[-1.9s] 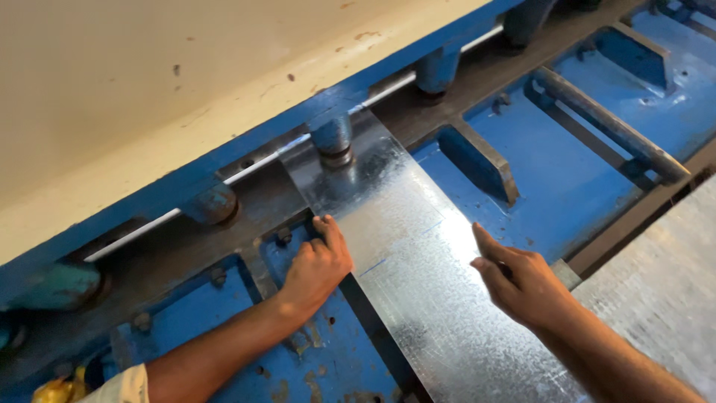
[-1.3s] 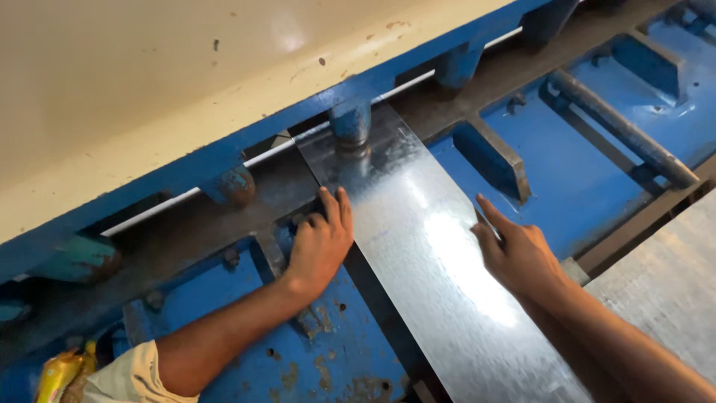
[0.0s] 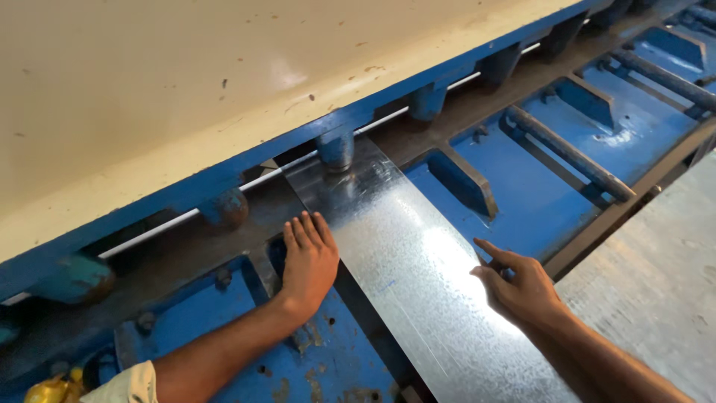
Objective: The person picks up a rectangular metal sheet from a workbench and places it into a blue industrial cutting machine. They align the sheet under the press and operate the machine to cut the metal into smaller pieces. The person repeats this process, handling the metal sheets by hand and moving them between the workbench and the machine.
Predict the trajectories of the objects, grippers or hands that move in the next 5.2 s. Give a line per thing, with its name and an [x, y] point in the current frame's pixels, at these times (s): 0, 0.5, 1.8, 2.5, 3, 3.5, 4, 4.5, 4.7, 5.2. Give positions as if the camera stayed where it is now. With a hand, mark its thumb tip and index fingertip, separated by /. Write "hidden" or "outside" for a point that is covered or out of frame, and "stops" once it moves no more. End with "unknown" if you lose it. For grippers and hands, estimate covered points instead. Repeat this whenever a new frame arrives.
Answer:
long galvanized metal sheet: [421, 275] [414, 267] [409, 259] stops

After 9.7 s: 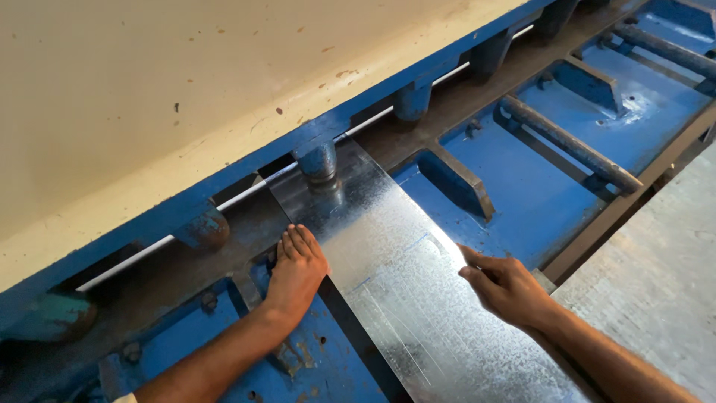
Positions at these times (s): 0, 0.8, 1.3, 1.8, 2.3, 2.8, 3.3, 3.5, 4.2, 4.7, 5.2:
left hand: [302, 245]/[297, 224] [314, 265]/[311, 246] [313, 269]/[309, 251] [316, 261]/[311, 244] [314, 265]/[310, 249] [309, 268]/[308, 242] [315, 270]/[314, 256] [315, 266]/[313, 256] [308, 255]/[302, 226] stops
right hand: [467, 273]/[458, 247] [464, 270]/[470, 244] [461, 273]/[460, 242] [465, 276]/[463, 246] [464, 276]/[465, 240] [439, 263]/[455, 219] [427, 210]/[439, 171] [483, 274]/[487, 235] [470, 269]/[470, 235] [494, 290]/[490, 264] [489, 288]/[487, 265]

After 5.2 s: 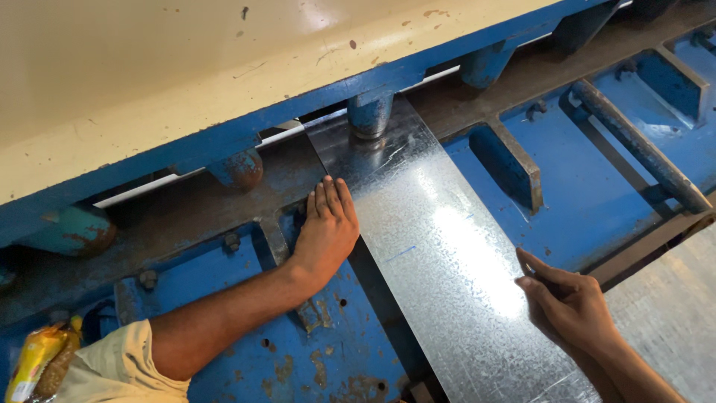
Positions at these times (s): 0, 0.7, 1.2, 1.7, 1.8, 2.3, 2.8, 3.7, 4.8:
right hand: [523, 282]/[524, 257] [516, 281]/[509, 254] [515, 281]/[510, 255] [514, 280]/[511, 256] [514, 281]/[511, 257] [516, 281]/[515, 264] [515, 279]/[516, 264] [515, 280]/[512, 266] [512, 281]/[509, 261]

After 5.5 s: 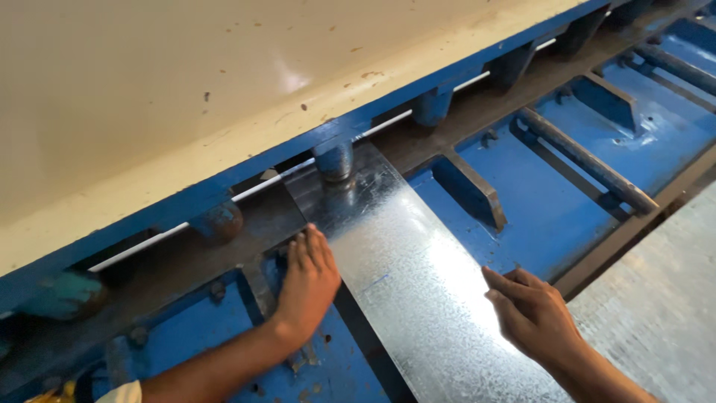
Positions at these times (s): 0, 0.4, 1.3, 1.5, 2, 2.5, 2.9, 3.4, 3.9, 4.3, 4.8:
long galvanized metal sheet: [421, 282] [417, 283] [424, 287] [431, 299] [453, 339] [478, 367] [465, 331] [442, 313] [417, 299] [410, 283] [408, 275]
left hand: [319, 258]/[317, 232] [322, 267]/[324, 241] [319, 270]/[321, 246] [321, 265]/[321, 246] [318, 270]/[320, 246] [340, 300]/[352, 276] [379, 338]/[377, 338] [351, 296]/[349, 298] [320, 262]/[317, 237] [315, 247]/[306, 209] [309, 239]/[300, 217]
right hand: [491, 292]/[484, 271] [491, 293]/[481, 276] [492, 293]/[483, 272] [496, 291]/[487, 271] outside/[560, 348] outside outside outside outside/[485, 388] [496, 402]/[492, 345] [525, 362]/[507, 347]

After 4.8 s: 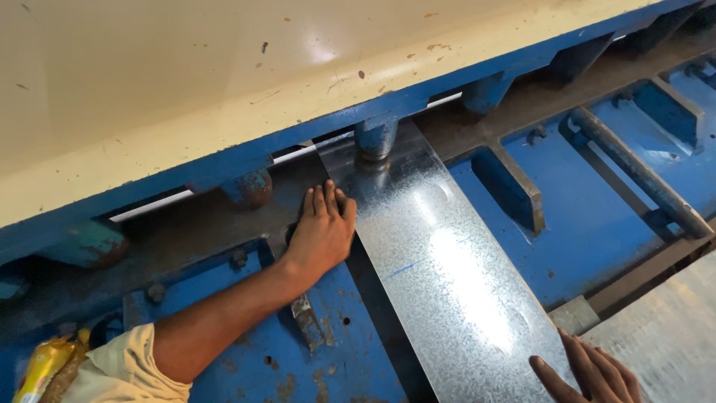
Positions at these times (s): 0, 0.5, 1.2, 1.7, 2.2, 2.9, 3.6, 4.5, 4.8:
right hand: [556, 372]/[538, 354] [575, 348]/[563, 297] [485, 241]/[482, 212] [483, 240]/[480, 211] stops

